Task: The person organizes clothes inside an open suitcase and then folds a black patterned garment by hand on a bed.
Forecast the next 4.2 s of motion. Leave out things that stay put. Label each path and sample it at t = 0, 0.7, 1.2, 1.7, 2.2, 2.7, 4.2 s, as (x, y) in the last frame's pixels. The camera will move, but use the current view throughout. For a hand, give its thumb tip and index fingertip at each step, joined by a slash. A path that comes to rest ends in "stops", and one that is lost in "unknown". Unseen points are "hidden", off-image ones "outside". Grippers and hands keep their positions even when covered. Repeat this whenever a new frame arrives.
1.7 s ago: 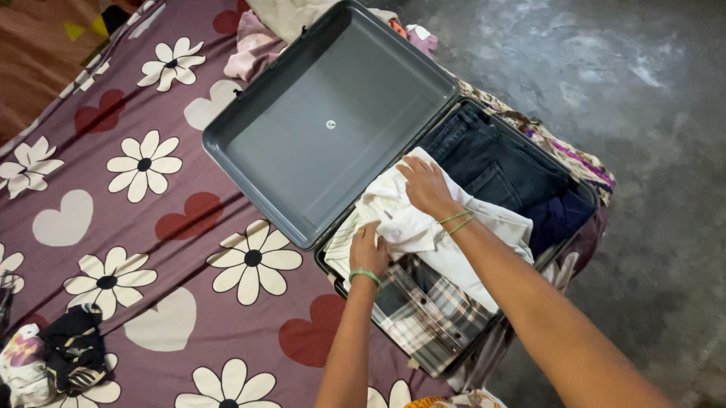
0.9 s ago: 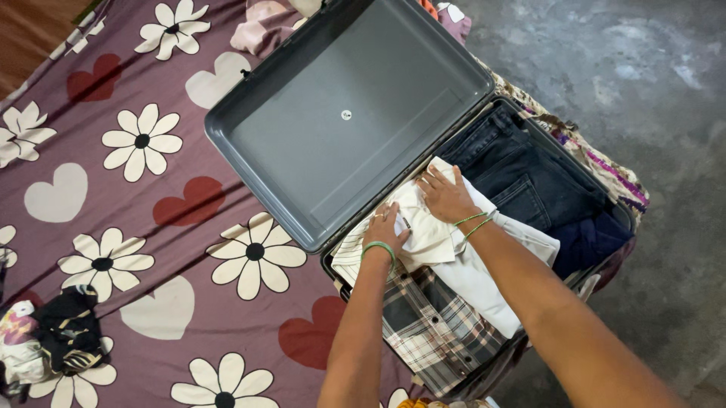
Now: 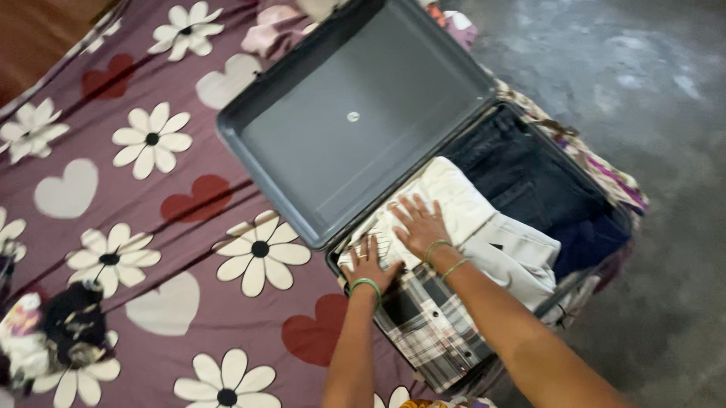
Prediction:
left hand: (403, 265)/(372, 235) (440, 295)/(441, 253) (434, 322)/(433, 274) (429, 346)/(429, 296) (413, 320)/(409, 291) (405, 301)/(378, 263) (430, 318)/(426, 277)
right hand: (395, 230)/(393, 206) (487, 261)/(510, 233) (501, 280)/(506, 259) (468, 316)/(478, 282) (470, 341)/(463, 318) (442, 367)/(421, 346) (457, 312)/(480, 273)

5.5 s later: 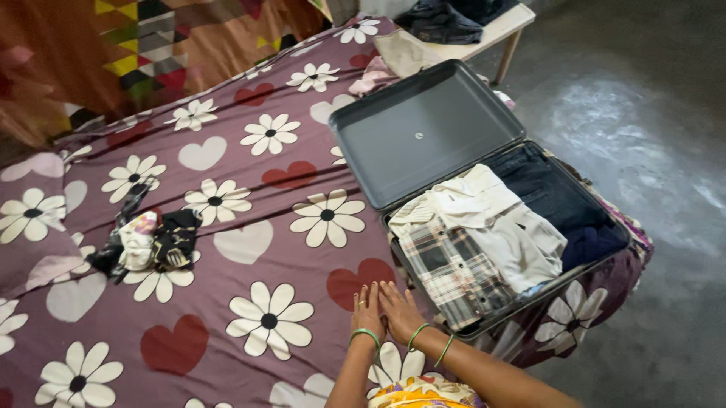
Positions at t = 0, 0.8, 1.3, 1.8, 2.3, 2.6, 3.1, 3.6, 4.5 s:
black patterned shirt: (176, 238) (176, 238) (176, 238) (176, 238) (176, 238) (176, 238) (172, 229) (259, 321) (231, 388)
left hand: (383, 318)/(374, 282) (337, 336)/(318, 312) (321, 336)/(298, 318) (291, 337)/(264, 322) (289, 358)/(281, 336) (288, 356)/(279, 336) (288, 356)/(278, 337) (304, 349)/(288, 335) (280, 331)/(288, 339)
right hand: (388, 319)/(379, 289) (339, 337)/(323, 314) (318, 338)/(301, 320) (289, 331)/(265, 319) (260, 280)/(245, 270) (244, 266)/(236, 255) (234, 257)/(235, 258) (350, 355)/(355, 351) (330, 321)/(327, 313)

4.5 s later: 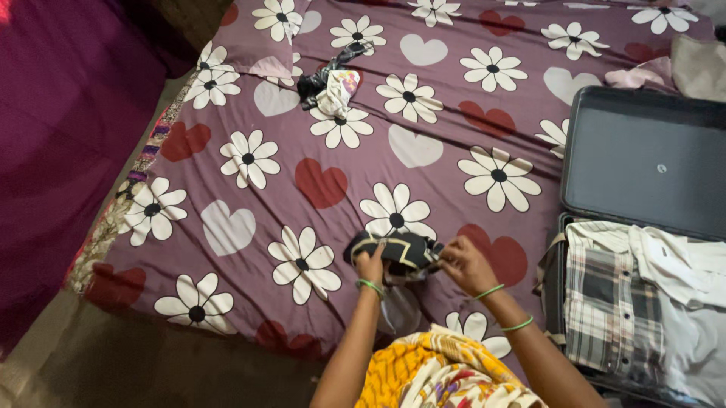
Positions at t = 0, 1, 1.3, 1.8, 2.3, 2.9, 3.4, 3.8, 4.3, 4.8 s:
black patterned shirt: (397, 254) (392, 210) (409, 225) (445, 242) (445, 236) (498, 257) (454, 269) (446, 274) (446, 319) (488, 306)
left hand: (383, 242)/(382, 252) (377, 183)/(384, 183) (356, 208)/(365, 204) (410, 260)/(422, 212) (399, 200)/(404, 191) (423, 189)/(429, 186) (403, 208)/(412, 192) (389, 216)/(394, 206) (368, 253)/(377, 251) (373, 218)/(386, 208)
right hand: (441, 266)/(443, 258) (457, 191)/(454, 175) (466, 178)/(462, 167) (487, 175)/(486, 160) (513, 197)/(516, 183) (597, 215)/(607, 204) (549, 268)/(546, 243) (525, 279)/(528, 269) (568, 348)/(563, 340) (650, 321)/(644, 317)

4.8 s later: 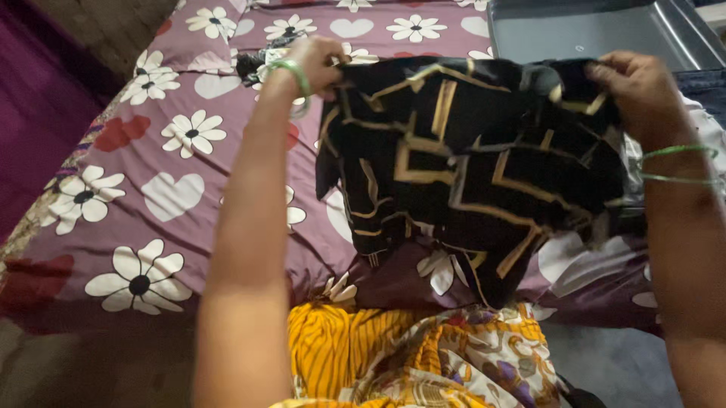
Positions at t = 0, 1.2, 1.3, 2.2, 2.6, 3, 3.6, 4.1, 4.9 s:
black patterned shirt: (465, 164) (369, 202) (369, 202) (369, 202) (369, 202) (364, 202) (377, 219) (376, 218) (385, 219)
left hand: (335, 77)/(344, 66) (297, 199)/(302, 191) (337, 255)/(334, 255) (388, 316)/(392, 314) (380, 302)/(380, 302) (301, 271)/(286, 264) (284, 318)/(291, 314) (304, 244)/(304, 234) (310, 240)/(296, 226)
right hand: (597, 71)/(592, 78) (365, 296)/(357, 287) (413, 302)/(405, 292) (435, 309)/(434, 304) (430, 313)/(432, 313) (435, 273)/(425, 261) (502, 266)/(485, 262) (465, 235)/(453, 220) (479, 222)/(484, 206)

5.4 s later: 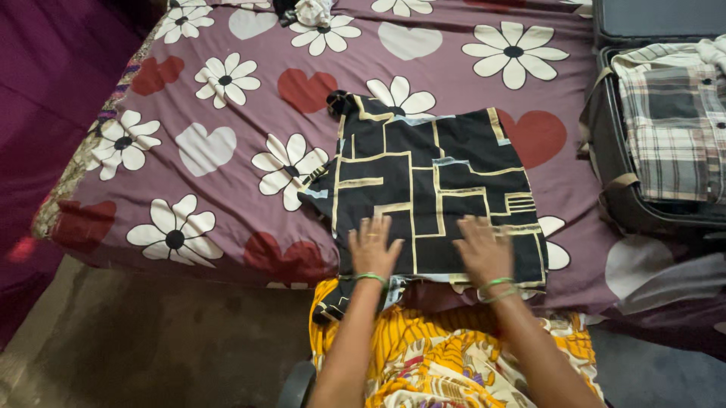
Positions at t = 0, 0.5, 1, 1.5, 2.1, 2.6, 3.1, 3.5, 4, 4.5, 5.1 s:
black patterned shirt: (429, 198) (420, 203) (421, 214) (407, 228) (411, 227) (412, 224) (415, 235) (417, 224) (413, 219) (415, 192) (421, 193)
left hand: (400, 241)/(385, 215) (363, 217)/(353, 199) (346, 203)/(334, 183) (360, 191)/(355, 174) (361, 188)/(355, 169) (372, 168)/(364, 148) (362, 168)/(353, 147) (393, 163)/(388, 143) (329, 176)/(318, 158) (388, 212)/(382, 191) (357, 225)/(340, 203)
right hand: (463, 244)/(464, 222) (495, 210)/(502, 189) (497, 193)/(505, 172) (485, 148)/(492, 141) (482, 126)/(491, 116) (419, 185)/(416, 165) (464, 156)/(475, 136) (421, 158)/(424, 138) (489, 159)/(501, 142) (398, 213)/(402, 192) (517, 217)/(532, 196)

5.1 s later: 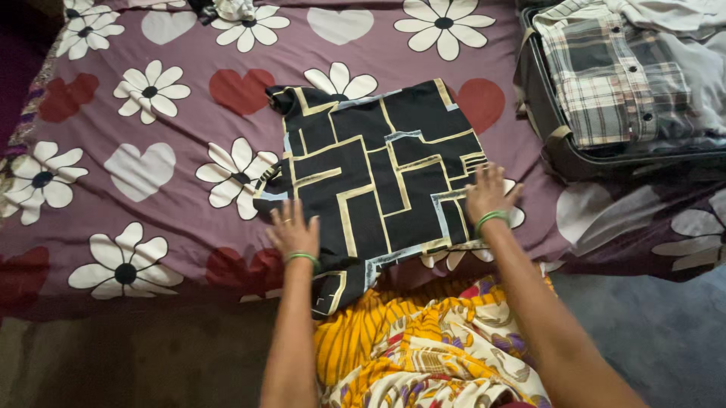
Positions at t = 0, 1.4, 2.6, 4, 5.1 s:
left hand: (316, 218)/(297, 199) (310, 289)/(289, 269) (297, 309)/(305, 285) (315, 286)/(301, 267) (327, 297)/(327, 278)
right hand: (470, 186)/(481, 163) (521, 231)/(527, 220) (495, 233)/(489, 225) (365, 301)/(357, 272) (445, 244)/(441, 233)

